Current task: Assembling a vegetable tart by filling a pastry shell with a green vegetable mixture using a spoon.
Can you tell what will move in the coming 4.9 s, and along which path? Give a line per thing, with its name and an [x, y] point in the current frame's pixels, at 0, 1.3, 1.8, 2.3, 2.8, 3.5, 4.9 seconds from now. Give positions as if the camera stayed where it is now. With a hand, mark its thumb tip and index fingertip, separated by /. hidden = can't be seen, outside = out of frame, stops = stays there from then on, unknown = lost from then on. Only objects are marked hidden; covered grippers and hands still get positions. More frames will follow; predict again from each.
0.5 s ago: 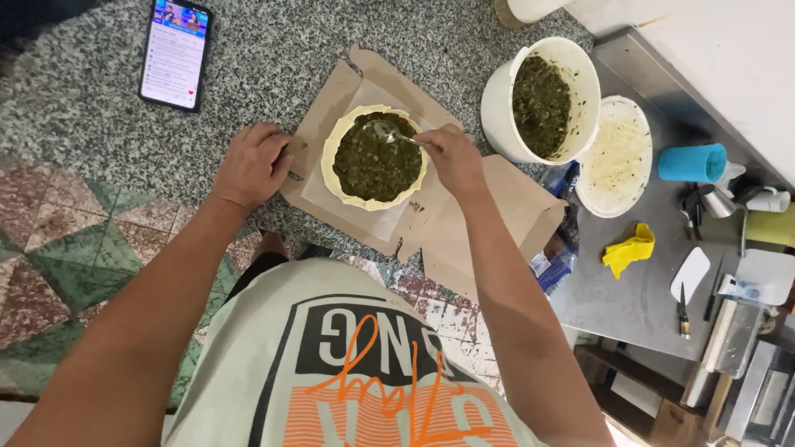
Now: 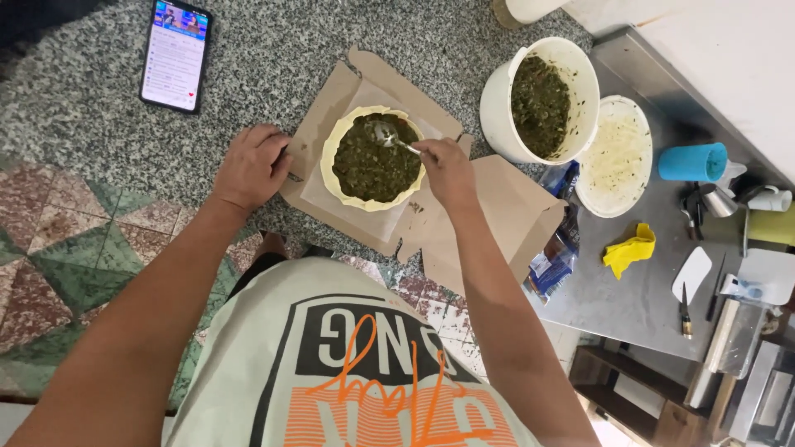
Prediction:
metal spoon: [399, 142] hidden [519, 118] [538, 140] [531, 136] [408, 173] [529, 138]
right hand: [426, 152]/[415, 145] [533, 118]/[536, 113] [533, 135]/[532, 120] [551, 161]/[553, 152] [545, 175]/[549, 171] [430, 200]/[424, 194] [527, 181]/[536, 175]

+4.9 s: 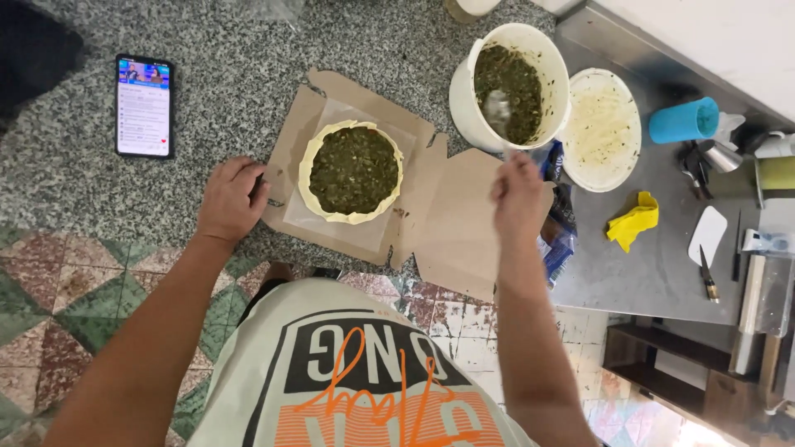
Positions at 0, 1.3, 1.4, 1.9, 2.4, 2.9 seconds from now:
left hand: [270, 183]/[262, 169] [231, 298]/[225, 288] [211, 354]/[210, 346] [177, 400]/[179, 383] [107, 405]/[108, 391] [119, 387]/[122, 375]
right hand: [503, 169]/[510, 161] [425, 333]/[419, 332] [419, 312]/[416, 305] [419, 201]/[399, 171] [412, 200]/[407, 162] [383, 187]/[384, 190]

